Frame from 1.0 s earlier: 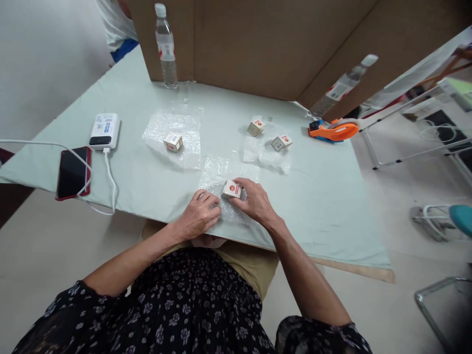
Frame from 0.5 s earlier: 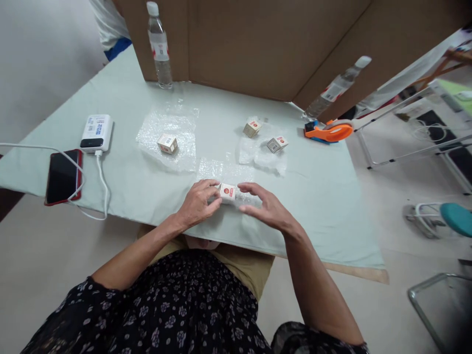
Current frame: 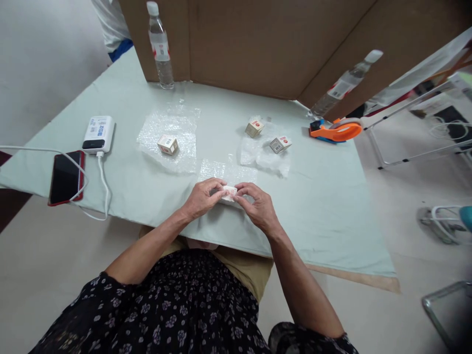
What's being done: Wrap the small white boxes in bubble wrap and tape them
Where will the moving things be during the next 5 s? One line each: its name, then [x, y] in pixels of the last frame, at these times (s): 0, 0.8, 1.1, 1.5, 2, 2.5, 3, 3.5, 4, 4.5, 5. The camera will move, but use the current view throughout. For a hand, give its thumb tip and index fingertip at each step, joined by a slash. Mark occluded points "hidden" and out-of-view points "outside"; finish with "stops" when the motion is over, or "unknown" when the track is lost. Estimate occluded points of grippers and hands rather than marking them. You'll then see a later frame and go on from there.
small white box with red logo: [229, 194] [232, 201] [232, 201] hidden hidden hidden hidden hidden [235, 202] hidden hidden
clear bubble wrap sheet: [228, 183] [232, 190] [231, 188] [230, 188] [227, 188] [229, 185] [236, 182] [239, 183] [244, 195] [241, 196] [238, 191]
left hand: [225, 191]/[223, 195] [227, 195]/[228, 196] [227, 196]/[228, 192] [211, 193]/[212, 187] [202, 198]/[194, 196] [212, 196]/[208, 197] [218, 194]/[216, 193] [223, 201]/[232, 199] [231, 201]/[234, 203] [231, 205]/[234, 206] [229, 208]/[234, 207]
right hand: [236, 196]/[237, 199] [242, 196]/[242, 198] [244, 204]/[237, 201] [232, 207]/[226, 202] [229, 207]/[225, 201] [229, 207]/[226, 202] [228, 206]/[226, 202] [238, 208]/[231, 209] [273, 211]/[269, 208] [250, 206]/[260, 198] [249, 202]/[251, 193]

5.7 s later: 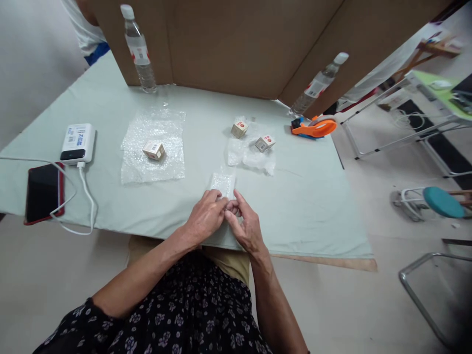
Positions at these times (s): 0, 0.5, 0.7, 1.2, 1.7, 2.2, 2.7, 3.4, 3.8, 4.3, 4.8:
clear bubble wrap sheet: [223, 190] [225, 193] [224, 193] [229, 195] [228, 194] [228, 193] [228, 192] [229, 193] [228, 195] [228, 197] [220, 202]
left hand: [221, 208]/[227, 206] [218, 209]/[222, 187] [219, 205]/[222, 193] [224, 204]/[223, 203] [225, 205]/[231, 197] [225, 205]/[231, 203] [226, 205]/[232, 203] [227, 205]/[232, 204] [227, 206]/[229, 205] [225, 203]/[229, 201] [221, 200]/[215, 179]
right hand: [230, 211]/[233, 189] [227, 213]/[226, 189] [228, 213]/[226, 188] [243, 201]/[237, 182] [229, 183]/[227, 189] [239, 182]/[241, 175] [228, 182]/[234, 181] [226, 180]/[230, 181] [226, 180]/[227, 183] [227, 182]/[227, 184] [222, 192]/[219, 193]

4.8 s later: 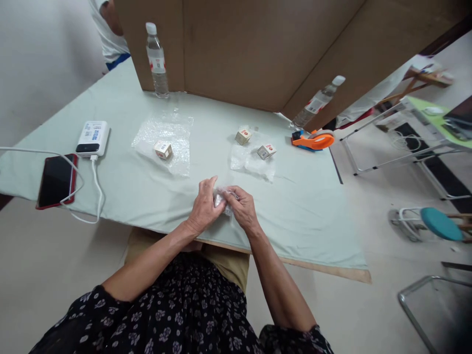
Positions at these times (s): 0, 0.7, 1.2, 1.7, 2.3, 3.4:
left hand: [222, 200]/[219, 180] [216, 201]/[216, 199] [219, 201]/[215, 199] [220, 209]/[218, 182] stops
right hand: [225, 192]/[222, 193] [222, 211]/[221, 194] [225, 198]/[219, 194] [222, 193]/[221, 189] [225, 190]/[224, 194] [223, 199]/[218, 200]

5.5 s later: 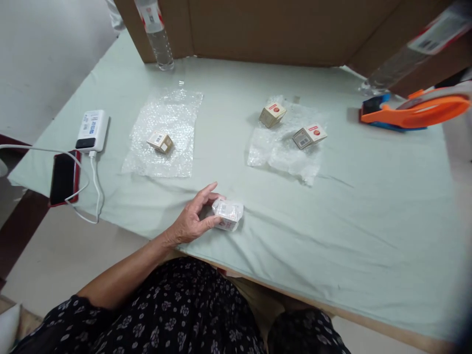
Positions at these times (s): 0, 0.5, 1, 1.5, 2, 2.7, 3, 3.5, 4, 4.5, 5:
small white box with red logo: [228, 214] [222, 226] [212, 258] [211, 274] [222, 275] [222, 277] [235, 284] [343, 257] [381, 215] [378, 201] [378, 201]
clear bubble wrap sheet: [228, 214] [222, 225] [210, 255] [208, 272] [221, 273] [221, 273] [232, 281] [337, 255] [376, 214] [375, 200] [375, 200]
left hand: [219, 219]/[217, 182] [212, 220]/[210, 180] [205, 250]/[209, 215] [203, 254]/[209, 252] [220, 261]/[223, 246] [218, 241]/[217, 248] [233, 250]/[229, 257] [227, 226]/[231, 221] [227, 231]/[235, 228] [227, 230]/[236, 229] [228, 226]/[237, 221]

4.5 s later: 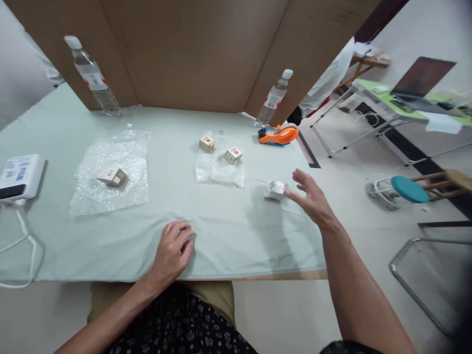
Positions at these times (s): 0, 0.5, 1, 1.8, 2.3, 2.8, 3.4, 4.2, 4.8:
small white box with red logo: [112, 176] [112, 176] [112, 176] [85, 181] [119, 227] [151, 231] [156, 220] [159, 222] [160, 222]
clear bubble wrap sheet: [111, 178] [111, 178] [111, 178] [111, 171] [155, 219] [151, 220] [151, 219] [154, 222] [154, 221]
left hand: [189, 238]/[196, 235] [188, 233]/[195, 226] [133, 202]/[137, 194] [91, 182]/[74, 161] [116, 234]/[116, 203] [147, 236]/[147, 206] [138, 243]/[132, 214] [135, 275]/[146, 266] [139, 274]/[144, 274]
right hand: [281, 190]/[291, 170] [232, 158]/[239, 145] [233, 154]/[243, 143] [133, 197]/[133, 201] [191, 254]/[180, 250] [157, 243]/[159, 220] [161, 228]/[157, 210] [161, 230]/[160, 214] [165, 232]/[160, 212]

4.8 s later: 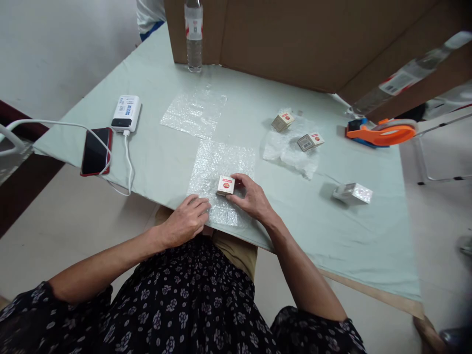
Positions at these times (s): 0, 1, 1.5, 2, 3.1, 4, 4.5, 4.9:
small white box with red logo: [226, 186] [228, 183] [229, 193] [231, 198] hidden hidden hidden hidden
clear bubble wrap sheet: [222, 183] [226, 167] [231, 174] [235, 178] [232, 180] [247, 183] [246, 189] [238, 186]
left hand: [203, 220]/[206, 222] [221, 185]/[219, 186] [225, 191]/[222, 196] [229, 193]/[225, 197] [203, 190]/[196, 184] [229, 196]/[233, 194] [229, 198]/[232, 199] [230, 203]/[231, 201]
right hand: [228, 196]/[228, 177] [231, 183]/[233, 186] [231, 191]/[234, 195] [233, 193]/[235, 197] [223, 203]/[222, 198] [228, 208]/[229, 207] [257, 217]/[268, 208] [246, 203]/[259, 194]

